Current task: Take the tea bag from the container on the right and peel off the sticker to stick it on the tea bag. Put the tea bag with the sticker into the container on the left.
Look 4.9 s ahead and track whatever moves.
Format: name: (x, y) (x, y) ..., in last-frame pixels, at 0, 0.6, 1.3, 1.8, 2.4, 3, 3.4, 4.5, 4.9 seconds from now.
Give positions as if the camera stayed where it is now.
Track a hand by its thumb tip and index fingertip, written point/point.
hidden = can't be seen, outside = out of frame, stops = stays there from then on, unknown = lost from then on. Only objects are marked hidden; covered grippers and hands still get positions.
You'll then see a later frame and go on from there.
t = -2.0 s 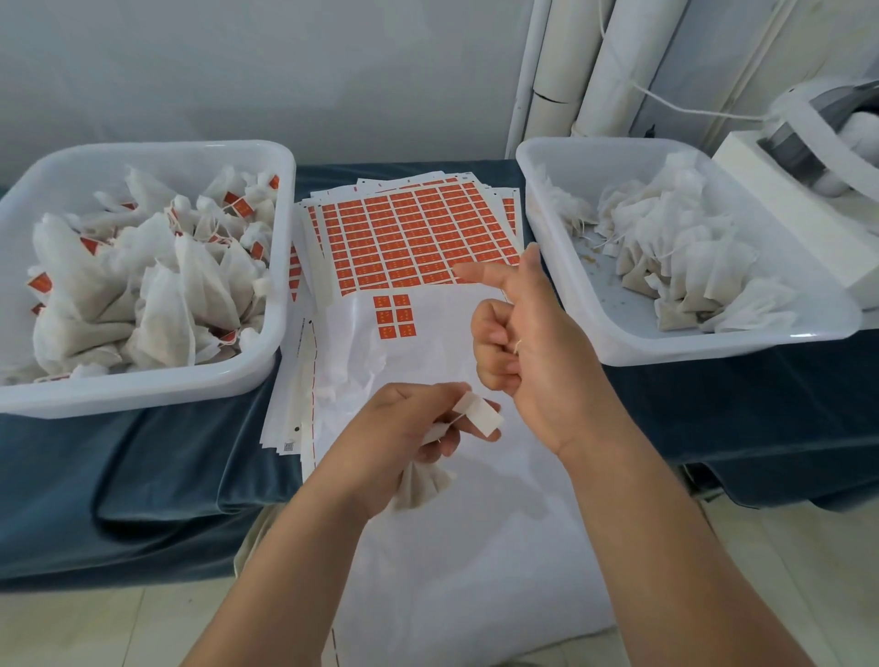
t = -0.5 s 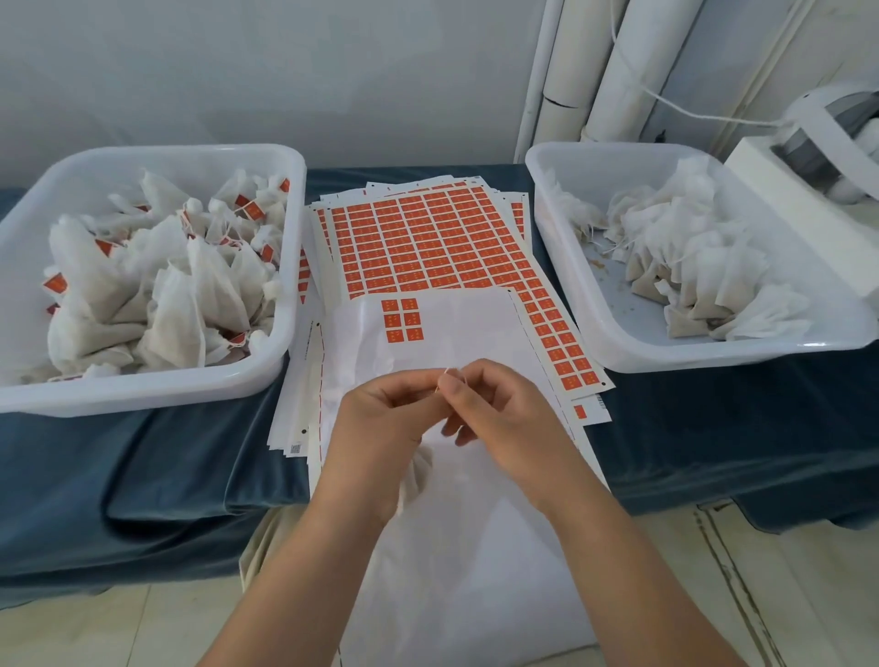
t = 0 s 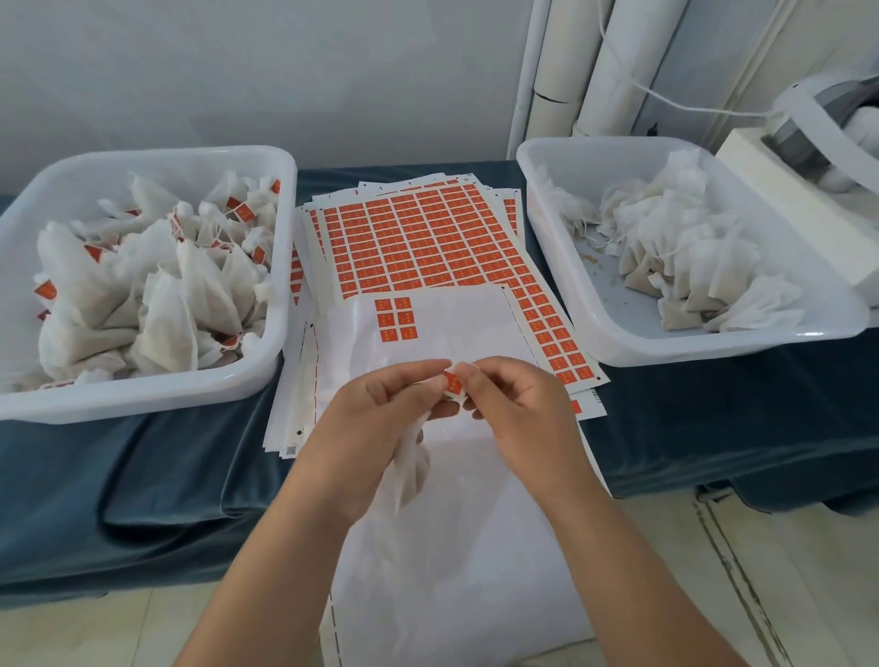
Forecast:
white tea bag: (409, 468) (415, 463) (122, 313) (182, 331) (156, 315) (124, 297) stops
white tea bag: hidden hidden hidden hidden (743, 282) (625, 252) (482, 356) (465, 426) (455, 400)
orange sticker tag: (452, 384) (448, 404) hidden hidden hidden (160, 251) stops
left hand: (441, 384)/(457, 367) (447, 370)/(456, 372) (144, 171)/(156, 203) (177, 215)/(189, 249) (215, 226)/(237, 251) (454, 324)/(466, 332) (492, 304)/(489, 289) (460, 395)/(478, 418) (474, 382)/(480, 380)
right hand: (462, 356)/(452, 375) (456, 364)/(449, 374) (504, 350)/(469, 383) (585, 299)/(560, 322) (720, 256)/(735, 269) (671, 228)/(652, 220) (512, 326)/(500, 316) (524, 299)/(496, 334) (508, 313)/(505, 353)

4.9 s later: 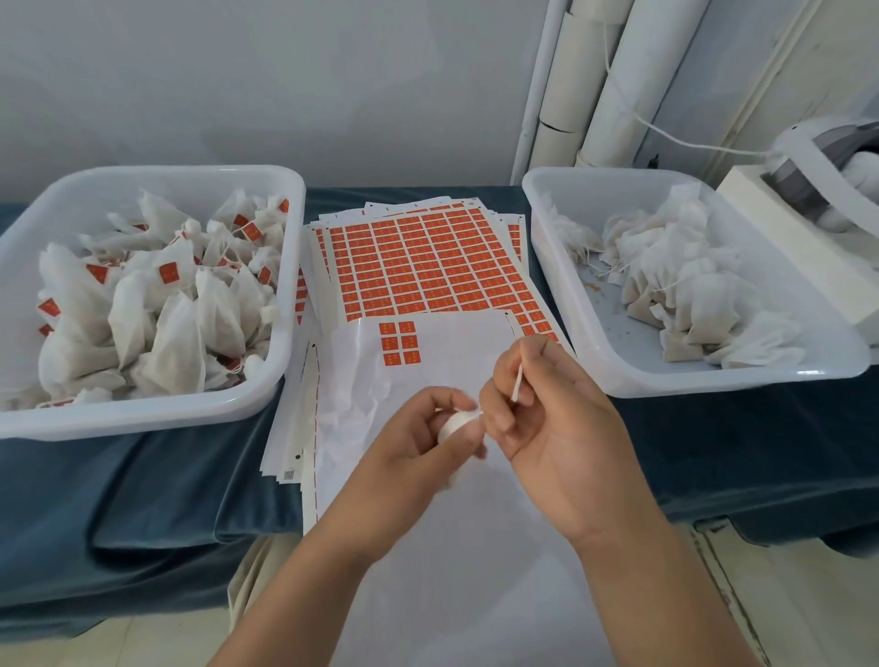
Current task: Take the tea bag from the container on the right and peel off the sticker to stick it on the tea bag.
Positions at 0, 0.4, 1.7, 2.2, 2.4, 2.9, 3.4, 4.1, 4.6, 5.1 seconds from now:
white tea bag: (460, 435) (443, 434) hidden hidden hidden hidden (478, 476) (447, 488) (448, 492) (441, 500)
orange sticker tag: (397, 327) (397, 327) (397, 327) (396, 360) (396, 374) (484, 353) (430, 357) (457, 389) (479, 409) (481, 429)
white backing sheet with few stickers: (464, 506) (464, 506) (471, 522) (470, 541) (472, 543) (485, 535) (472, 545) stops
left hand: (480, 416)/(485, 412) (464, 414)/(475, 432) (388, 334)/(405, 358) (392, 388)/(396, 382) (391, 384)/(404, 381) (389, 360)/(372, 312) (401, 353)/(416, 362) (457, 385)/(474, 394) (451, 401)/(472, 417) (457, 416)/(470, 448)
right hand: (516, 349)/(513, 390) (531, 360)/(522, 397) (393, 377)/(404, 358) (399, 377)/(396, 367) (403, 376)/(395, 385) (505, 351)/(490, 370) (481, 373)/(446, 384) (470, 396)/(458, 380) (493, 371)/(481, 375) (487, 376)/(482, 387)

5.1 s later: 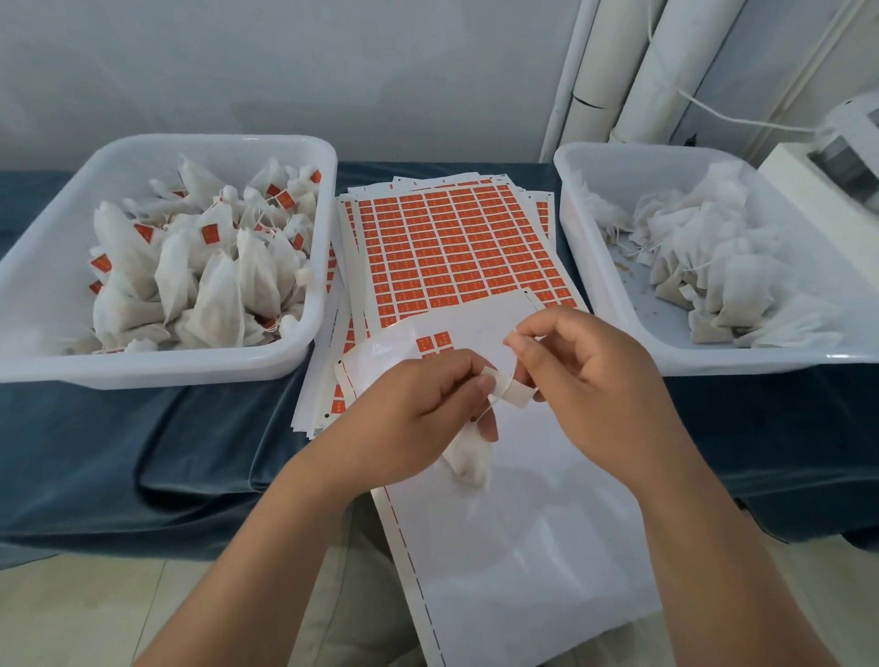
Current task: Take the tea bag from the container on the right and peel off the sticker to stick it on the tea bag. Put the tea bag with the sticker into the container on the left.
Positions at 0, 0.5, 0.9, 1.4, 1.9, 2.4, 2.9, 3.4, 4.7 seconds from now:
white tea bag: (467, 454) (469, 435) (466, 467) (461, 459) (458, 440) (466, 443) (464, 448) (315, 348) (267, 203)
orange sticker tag: (510, 388) (500, 370) (482, 380) (491, 395) (492, 381) (485, 382) (420, 304) (341, 210) (287, 190)
left hand: (484, 378)/(496, 408) (443, 343)/(500, 395) (489, 366)/(500, 400) (505, 377)/(500, 417) (479, 359)/(492, 389) (475, 363)/(497, 383) (472, 369)/(487, 390) (325, 198)/(334, 217) (409, 306)/(412, 301)
right hand: (516, 338)/(511, 348) (523, 323)/(512, 332) (504, 334)/(496, 340) (499, 338)/(498, 346) (512, 325)/(492, 336) (490, 369)/(494, 394) (488, 367)/(485, 400) (497, 361)/(476, 393) (707, 274)/(707, 295)

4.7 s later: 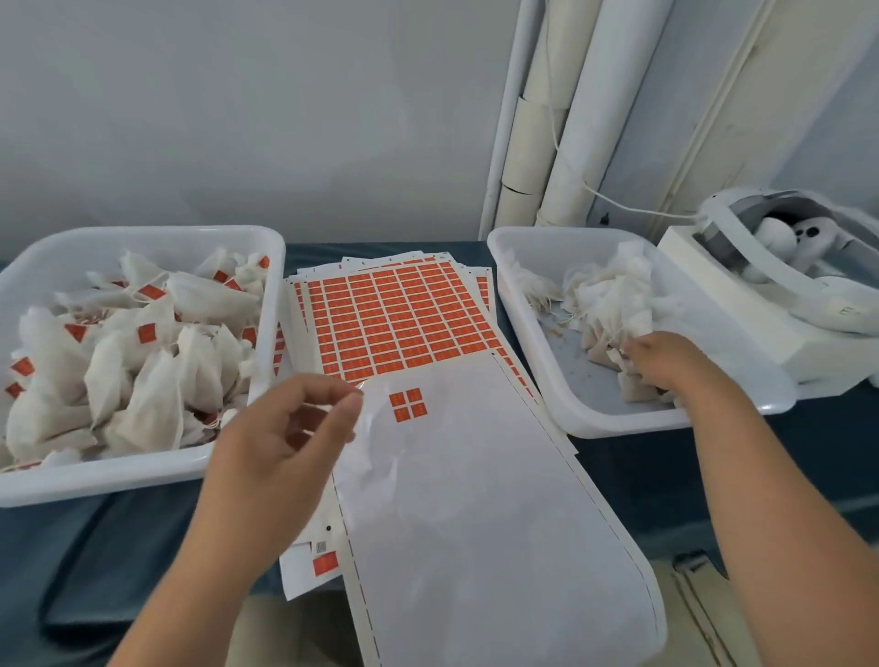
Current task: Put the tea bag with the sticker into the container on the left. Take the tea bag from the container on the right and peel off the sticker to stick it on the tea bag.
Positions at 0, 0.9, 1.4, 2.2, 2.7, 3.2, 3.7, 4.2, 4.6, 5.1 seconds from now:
white tea bag: (643, 369) (599, 350) (471, 463) (451, 486) (439, 508) (425, 502) (425, 538) (504, 510) (452, 551) (451, 546)
orange sticker tag: (405, 397) (405, 397) (405, 397) (405, 397) (405, 397) (405, 397) (405, 397) (405, 397) (411, 426) (413, 447)
white backing sheet with few stickers: (488, 529) (488, 529) (488, 529) (488, 529) (488, 529) (488, 529) (488, 529) (488, 529) (485, 544) (480, 555)
left hand: (349, 406)/(355, 396) (439, 451)/(436, 431) (466, 444)/(475, 444) (499, 527)/(478, 441) (433, 458)/(463, 467) (448, 457)/(461, 473) (437, 466)/(436, 522) (383, 379)/(381, 359) (395, 398)/(393, 403) (403, 423)/(404, 426)
right hand: (626, 341)/(631, 358) (616, 312)/(621, 323) (479, 435)/(471, 395) (465, 461)/(449, 435) (471, 464)/(470, 501) (476, 472)/(501, 514) (496, 469)/(530, 509) (520, 413)/(500, 447) (433, 434)/(412, 445) (412, 442)/(423, 487)

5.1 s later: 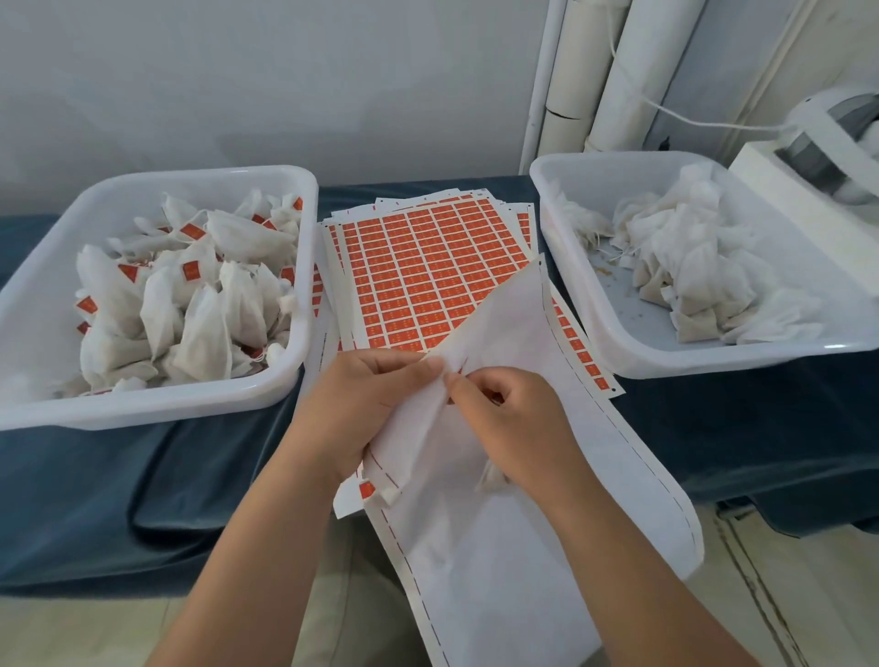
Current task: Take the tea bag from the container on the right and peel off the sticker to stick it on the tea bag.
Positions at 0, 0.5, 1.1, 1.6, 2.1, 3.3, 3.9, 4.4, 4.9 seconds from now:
white tea bag: (492, 474) (517, 479) (523, 480) (506, 446) (471, 444) (490, 455) (467, 463) (460, 465) (455, 456)
orange sticker tag: (453, 373) (478, 383) (482, 392) (431, 362) (469, 367) (506, 396) (497, 404) (479, 404) (476, 399)
white backing sheet with few stickers: (522, 481) (515, 488) (492, 471) stops
left hand: (442, 355)/(443, 360) (422, 347)/(419, 345) (466, 357)/(474, 366) (417, 357)/(437, 353) (448, 354)/(468, 356) (499, 375)/(515, 384) (488, 380)/(485, 367) (469, 378)/(446, 361) (440, 372)/(447, 358)
right hand: (452, 374)/(463, 419) (499, 399)/(475, 424) (511, 406)/(490, 430) (505, 387)/(508, 337) (493, 353)/(484, 318) (519, 345)/(505, 323) (512, 353)/(500, 333) (515, 334)/(527, 306) (474, 397)/(478, 436)

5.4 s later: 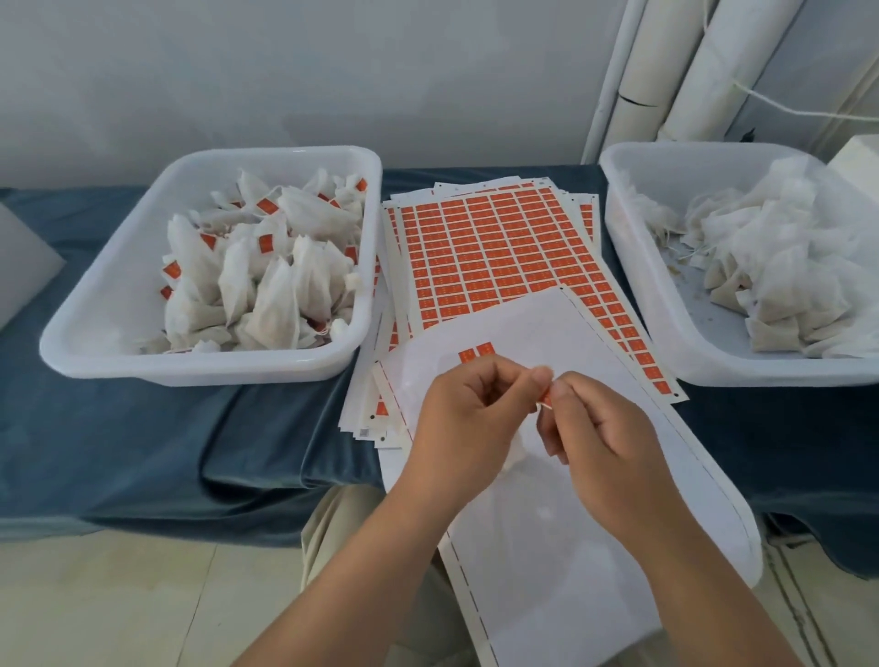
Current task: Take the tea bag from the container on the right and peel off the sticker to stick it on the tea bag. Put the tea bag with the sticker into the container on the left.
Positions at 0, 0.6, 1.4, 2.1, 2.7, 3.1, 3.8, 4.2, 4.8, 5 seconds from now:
white tea bag: (514, 451) (377, 302) hidden hidden hidden hidden hidden hidden hidden hidden
white tea bag: hidden hidden hidden (778, 297) (626, 330) (550, 385) (528, 409) (530, 449) (607, 418) (628, 410)
orange sticker tag: (545, 396) (368, 170) hidden hidden hidden hidden hidden hidden hidden hidden
left hand: (539, 365)/(550, 389) (346, 155)/(365, 178) (220, 116)/(238, 163) (556, 333)/(550, 368) (594, 356)/(580, 312) (552, 342)/(578, 362) (568, 373)/(567, 387) (547, 391)/(550, 434) (471, 360)/(440, 320) (474, 350)/(466, 349)
right hand: (554, 387)/(548, 435) (571, 391)/(528, 437) (628, 337)/(614, 353) (758, 292)/(768, 314) (617, 331)/(637, 285) (570, 361)/(560, 355) (582, 366)/(618, 411) (587, 387)/(630, 422) (576, 355)/(547, 345) (541, 377)/(515, 364)

